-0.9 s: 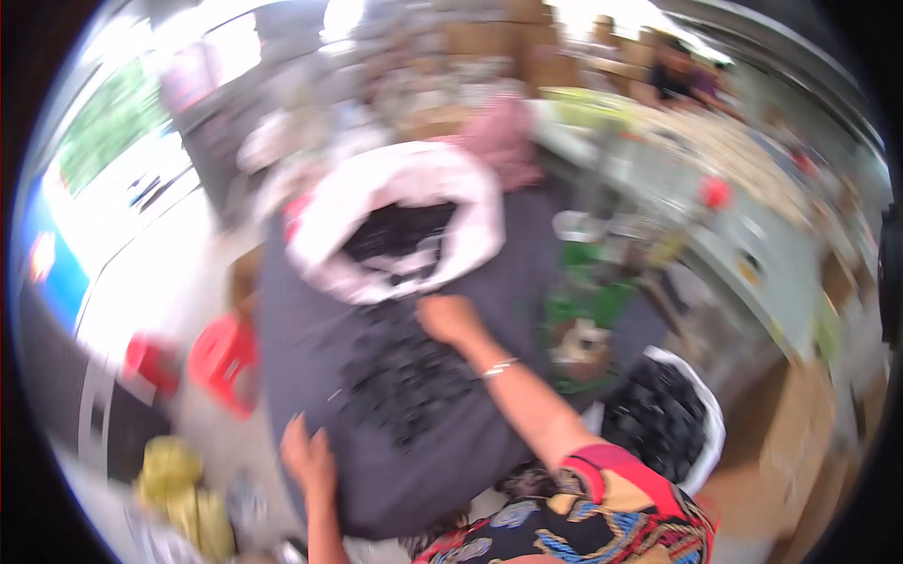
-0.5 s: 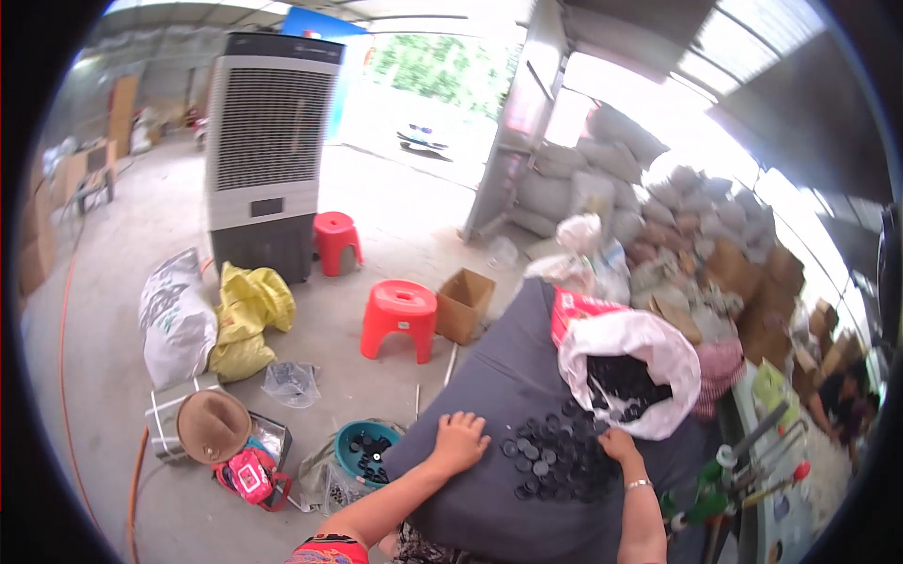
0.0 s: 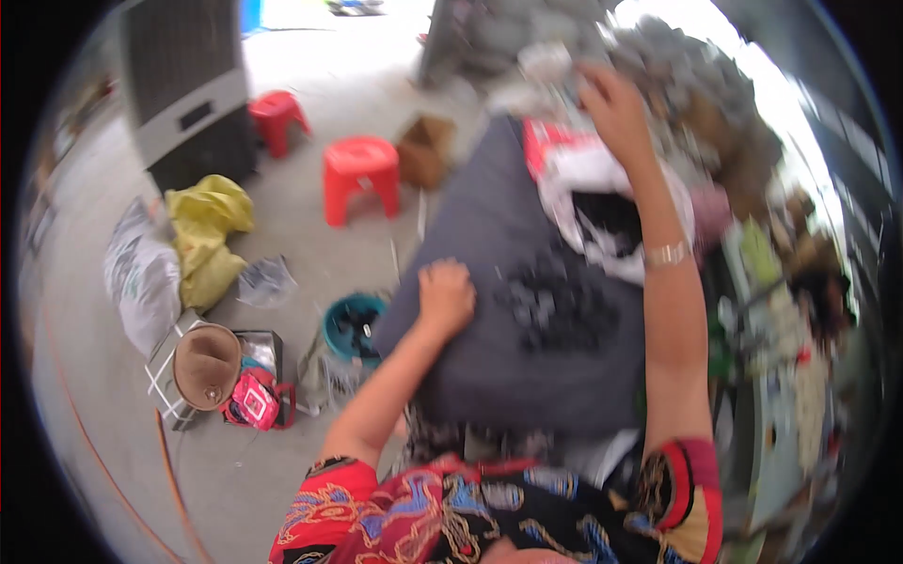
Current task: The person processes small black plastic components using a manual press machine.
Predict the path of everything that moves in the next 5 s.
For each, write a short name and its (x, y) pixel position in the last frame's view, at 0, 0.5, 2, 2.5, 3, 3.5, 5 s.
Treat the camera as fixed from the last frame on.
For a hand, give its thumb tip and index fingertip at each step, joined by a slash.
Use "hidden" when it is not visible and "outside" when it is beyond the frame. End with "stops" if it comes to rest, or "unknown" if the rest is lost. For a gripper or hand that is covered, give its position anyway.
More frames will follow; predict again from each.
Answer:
pile of black plastic caps: (556, 302) (558, 313) (573, 315) (575, 308) (604, 315) (580, 320) (551, 309)
left hand: (472, 287)/(466, 274) (477, 296)/(472, 277) (484, 300)/(488, 290) (446, 279)/(438, 281) (470, 285)/(462, 283) (493, 349)/(498, 341) (443, 317)/(429, 298)
right hand: (582, 101)/(578, 84) (550, 296)/(565, 280) (491, 338)/(489, 335) (498, 323)/(499, 315) (527, 321)/(529, 312) (518, 374)/(530, 364) (496, 271)/(495, 267)

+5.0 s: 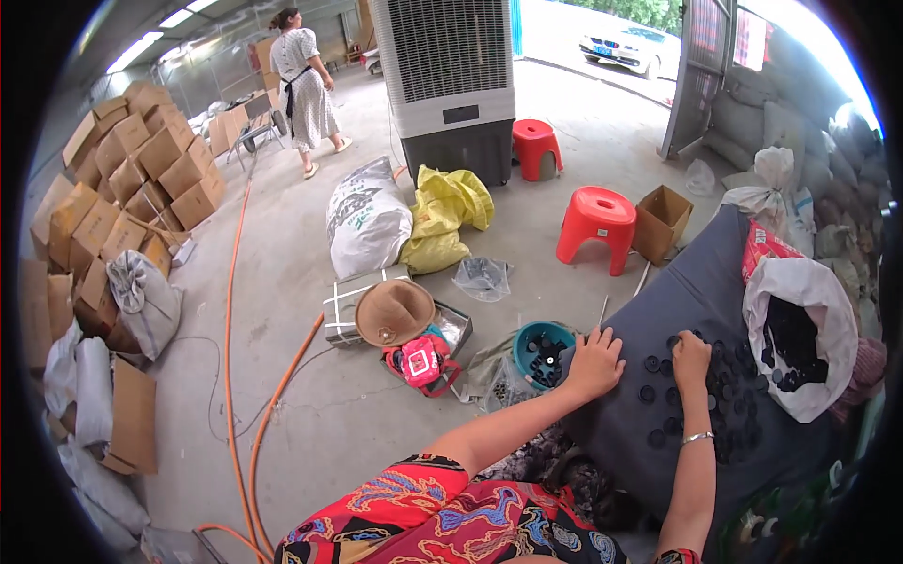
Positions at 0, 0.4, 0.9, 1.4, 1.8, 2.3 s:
right hand: (682, 343)/(682, 339) (687, 343)/(687, 338) (680, 342)/(685, 327) (670, 340)/(677, 323) (698, 333)/(701, 322) (691, 354)/(697, 352)

